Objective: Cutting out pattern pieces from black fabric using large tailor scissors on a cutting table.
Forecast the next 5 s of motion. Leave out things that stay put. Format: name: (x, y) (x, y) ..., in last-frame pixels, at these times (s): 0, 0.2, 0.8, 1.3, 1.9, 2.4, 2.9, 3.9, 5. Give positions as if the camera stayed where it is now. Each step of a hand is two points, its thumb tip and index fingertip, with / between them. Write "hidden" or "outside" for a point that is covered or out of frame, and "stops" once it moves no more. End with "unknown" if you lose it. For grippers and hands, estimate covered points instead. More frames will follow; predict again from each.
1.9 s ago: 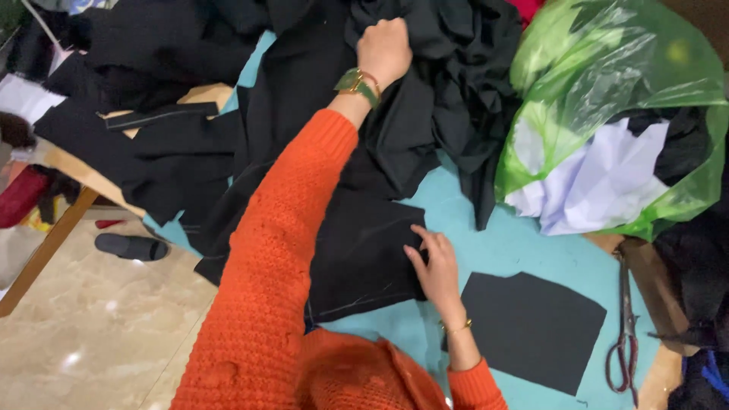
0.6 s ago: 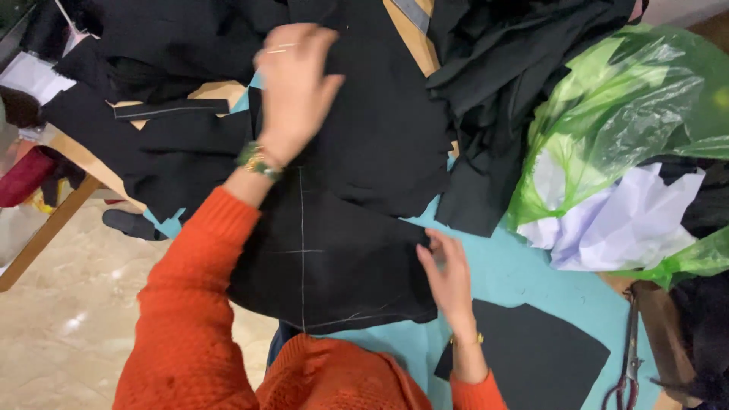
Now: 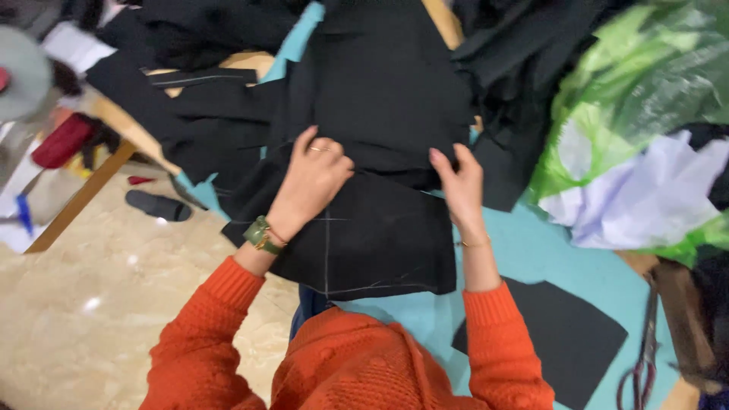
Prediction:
chalk-marked black fabric: (364, 222) (353, 225) (377, 233) (367, 228) (432, 154) (416, 150) (402, 166) (401, 176) (414, 183)
left hand: (353, 172)/(346, 165) (365, 189)/(359, 186) (368, 245)/(372, 246) (387, 256)/(388, 260) (420, 164)/(433, 146) (389, 207)/(398, 209) (385, 226)/(382, 233) (352, 228)/(352, 233) (384, 248)/(394, 250)
right hand: (434, 154)/(444, 152) (471, 169)/(480, 161) (468, 266)/(505, 247) (427, 330)/(451, 329) (515, 213)/(527, 203) (490, 230)/(504, 215) (488, 248)/(494, 237) (474, 224)/(486, 225) (474, 239)/(488, 237)

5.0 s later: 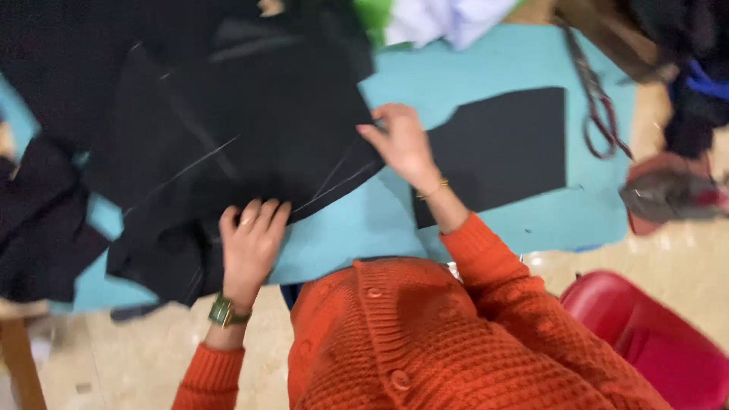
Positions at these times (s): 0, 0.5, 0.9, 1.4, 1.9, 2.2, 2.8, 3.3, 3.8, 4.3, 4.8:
chalk-marked black fabric: (251, 131) (251, 124) (262, 165) (266, 183) (257, 183) (259, 199) (262, 197) (269, 191) (269, 191) (269, 191) (281, 197)
left hand: (275, 214)/(288, 207) (264, 216)/(265, 213) (268, 251)/(264, 243) (336, 232)/(336, 219) (265, 249)/(268, 242) (239, 273)/(247, 268) (280, 260)/(268, 248) (332, 239)/(316, 216) (340, 231)/(323, 200) (357, 210)/(359, 184) (282, 242)/(280, 230)
right hand: (361, 129)/(374, 115) (352, 137)/(362, 133) (375, 195)/(389, 195) (433, 187)/(435, 172) (418, 210)/(416, 196) (384, 217)/(374, 208) (320, 257)/(304, 250) (357, 215)/(345, 202) (419, 192)/(408, 179) (364, 170)/(347, 165) (359, 176)/(345, 165)

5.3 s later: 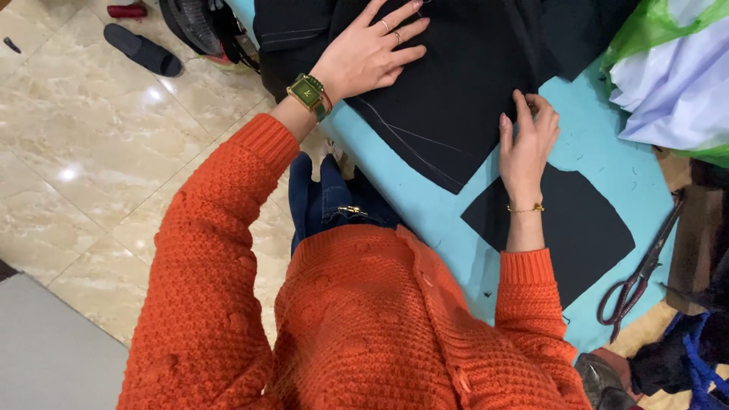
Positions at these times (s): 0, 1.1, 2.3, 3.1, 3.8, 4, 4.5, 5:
large tailor scissors: (647, 264) (647, 264) (652, 260) (665, 283) (477, 174) (458, 161) (463, 145) (494, 153)
left hand: (404, 71)/(425, 48) (395, 135)/(413, 116) (372, 105)/(372, 81) (393, 93)/(398, 91) (437, 186)/(429, 148) (437, 186)/(429, 148) (430, 175)/(422, 135) (391, 142)/(372, 100)
right hand: (506, 114)/(515, 92) (523, 142)/(521, 122) (623, 302)/(648, 290) (640, 321)/(674, 316) (485, 210)/(483, 175) (463, 192)/(463, 157) (467, 173)/(471, 149) (501, 186)/(503, 174)

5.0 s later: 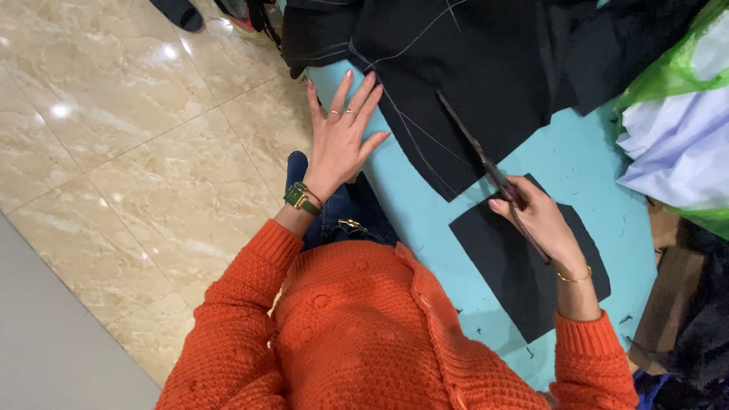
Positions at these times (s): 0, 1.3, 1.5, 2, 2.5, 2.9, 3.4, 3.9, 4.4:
large tailor scissors: (490, 167) (519, 226) (521, 230) (536, 239) (534, 234) (528, 230) (516, 222) (509, 218) (508, 217)
left hand: (391, 132)/(382, 84) (422, 186)/(417, 153) (435, 205)/(440, 172) (432, 193)/(426, 161) (457, 149)/(464, 132) (461, 170)/(477, 154) (456, 179)/(458, 138) (378, 93)/(379, 83) (386, 88)/(382, 65)
right hand: (490, 200)/(494, 190) (518, 267)/(519, 246) (518, 270)/(520, 249) (534, 275)/(529, 250) (526, 264)/(522, 245) (518, 259)/(515, 242) (513, 251)/(508, 237) stops

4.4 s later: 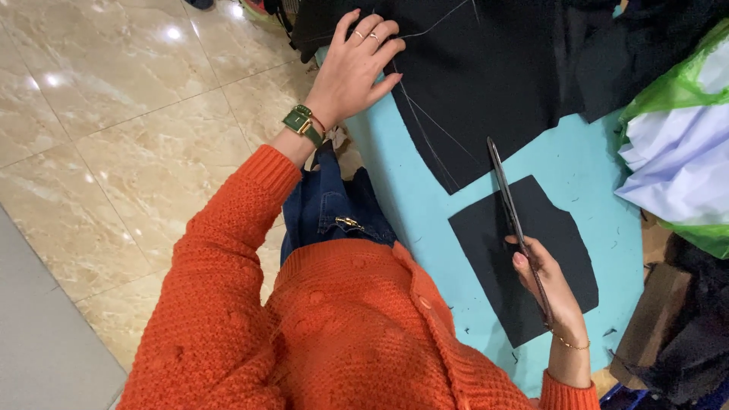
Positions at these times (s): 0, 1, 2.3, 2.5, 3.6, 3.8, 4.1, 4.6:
large tailor scissors: (511, 213) (456, 145) (548, 248) (549, 241) (573, 229) (571, 235) (554, 245) (544, 226)
left hand: (402, 71)/(401, 46) (399, 94)/(398, 45) (436, 206)/(451, 180) (437, 207)/(453, 182) (441, 203)/(457, 185) (439, 204)/(456, 186) (438, 205)/(457, 184) (439, 180)/(441, 139)
right hand: (515, 253)/(503, 240) (458, 182)/(467, 172) (571, 287)/(545, 247) (575, 276)/(544, 238) (587, 261)/(559, 229) (593, 272)/(559, 244) (584, 281)/(550, 247) (583, 263)/(541, 228)

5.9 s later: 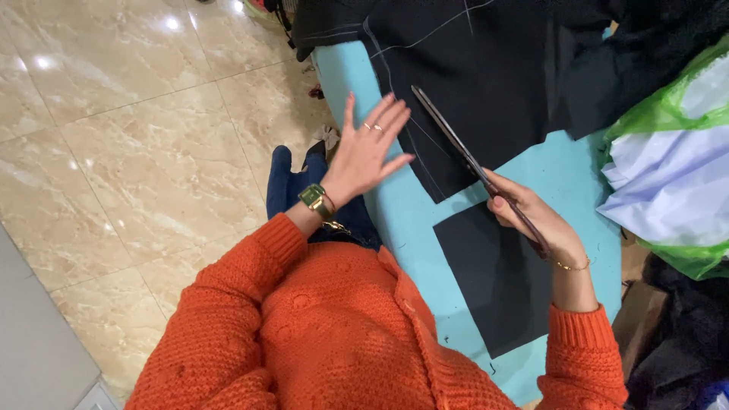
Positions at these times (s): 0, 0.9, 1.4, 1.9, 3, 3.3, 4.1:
large tailor scissors: (474, 165) (475, 173) (489, 188) (524, 257) (511, 226) (511, 225) (496, 210)
left hand: (416, 154)/(411, 108) (413, 139)/(414, 112) (421, 186)/(426, 151) (418, 203)/(427, 183) (419, 208)/(437, 190) stops
right hand: (489, 196)/(475, 169) (488, 206)/(469, 173) (514, 226)/(486, 193) (556, 303)/(523, 260) (543, 264)/(511, 228) (531, 253)/(507, 248) (512, 230)/(493, 232)

